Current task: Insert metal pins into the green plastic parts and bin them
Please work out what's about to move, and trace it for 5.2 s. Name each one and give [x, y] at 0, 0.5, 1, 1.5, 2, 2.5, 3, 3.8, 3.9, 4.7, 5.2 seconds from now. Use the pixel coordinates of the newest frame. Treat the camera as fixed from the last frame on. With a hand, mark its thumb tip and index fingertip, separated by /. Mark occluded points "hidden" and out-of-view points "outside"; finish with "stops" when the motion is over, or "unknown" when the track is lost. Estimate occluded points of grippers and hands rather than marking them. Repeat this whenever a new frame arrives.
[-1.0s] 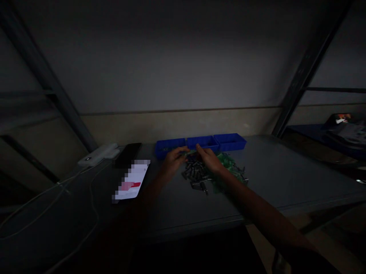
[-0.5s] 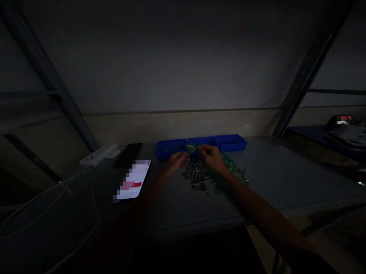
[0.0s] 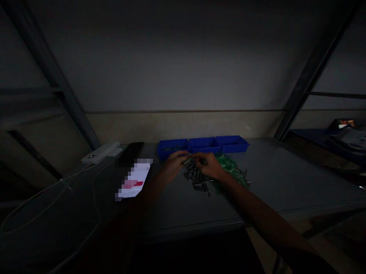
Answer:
green plastic part: [189, 158] [191, 158] [188, 156] [189, 152] [193, 150] [193, 152] [192, 154] [191, 156] [192, 156] [187, 155] hidden
left hand: [189, 156]/[189, 153] [192, 156]/[190, 154] [189, 155]/[188, 152] [192, 155]/[188, 145] [189, 153]/[188, 153] [189, 153]/[187, 152] [185, 154]/[188, 156] [187, 154]/[186, 149] [188, 153]/[186, 149] [182, 150]/[183, 147] [185, 154]/[186, 147]
right hand: [196, 162]/[189, 159] [192, 161]/[198, 159] [185, 173]/[192, 171] [196, 154]/[198, 158] [197, 150]/[199, 154] [199, 154]/[199, 154] [194, 162]/[190, 151] [194, 160]/[194, 157] [195, 159]/[194, 157] [192, 161]/[188, 152] [207, 147]/[206, 146]

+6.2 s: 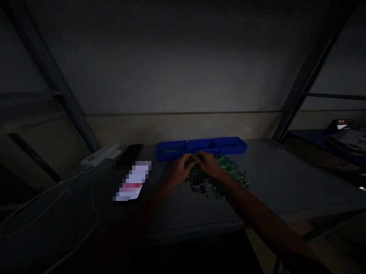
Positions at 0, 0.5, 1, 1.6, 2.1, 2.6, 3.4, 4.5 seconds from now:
green plastic part: [192, 159] [187, 157] [188, 157] [185, 160] [190, 150] [191, 146] [189, 151] [188, 153]
left hand: [194, 162]/[194, 157] [185, 154]/[183, 157] [186, 156]/[182, 156] [181, 157]/[179, 157] [184, 153]/[187, 154] [183, 148]/[184, 149] [189, 157]/[187, 159] [183, 158]/[186, 151]
right hand: [193, 158]/[193, 160] [195, 158]/[191, 154] [195, 161]/[190, 159] [192, 148]/[191, 151] [193, 142]/[194, 146] [196, 147]/[195, 143] [195, 148]/[193, 150] unknown

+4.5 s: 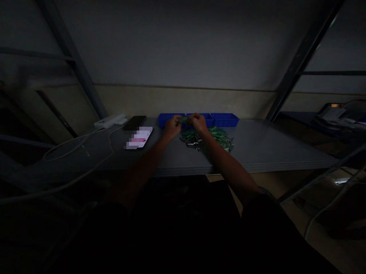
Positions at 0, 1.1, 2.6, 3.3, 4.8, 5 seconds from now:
left hand: [180, 124]/[183, 118] [181, 119]/[182, 122] [182, 124]/[185, 121] [179, 120]/[180, 120] [181, 119]/[183, 120] [174, 113]/[180, 122]

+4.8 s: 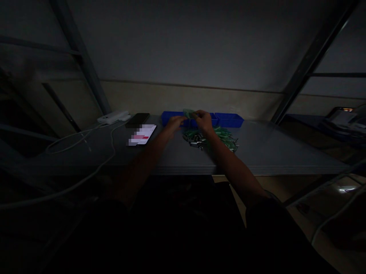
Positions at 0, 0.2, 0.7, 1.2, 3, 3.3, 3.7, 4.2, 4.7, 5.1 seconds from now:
green plastic part: [189, 114] [184, 119] [183, 117] [189, 115] [186, 115] [186, 115] [186, 115] [182, 119] [180, 119] [179, 114]
left hand: [184, 118]/[186, 119] [178, 111]/[184, 120] [184, 117]/[183, 115] [184, 119]/[182, 112] [183, 116]/[182, 116] [183, 119]/[184, 115] [180, 113]/[183, 117] [179, 115]/[180, 117] [177, 114]/[177, 115] [179, 108]/[180, 109]
right hand: [193, 114]/[191, 116] [191, 120]/[187, 118] [187, 116]/[188, 123] [194, 114]/[193, 120] [191, 116]/[188, 120] unknown

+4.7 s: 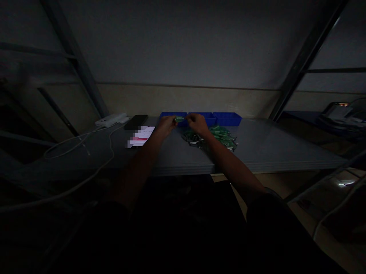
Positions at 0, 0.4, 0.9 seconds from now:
left hand: [176, 115]/[176, 115] [177, 108]/[178, 109] [187, 129]/[187, 125]
right hand: [189, 119]/[185, 120] [189, 125]/[188, 122] [191, 131]/[186, 126]

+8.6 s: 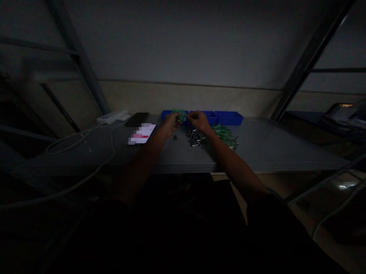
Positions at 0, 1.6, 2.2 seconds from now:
green plastic part: [182, 117] [184, 115] [191, 113]
right hand: [188, 118]/[188, 121] [194, 116]/[187, 115] [195, 105]/[191, 117]

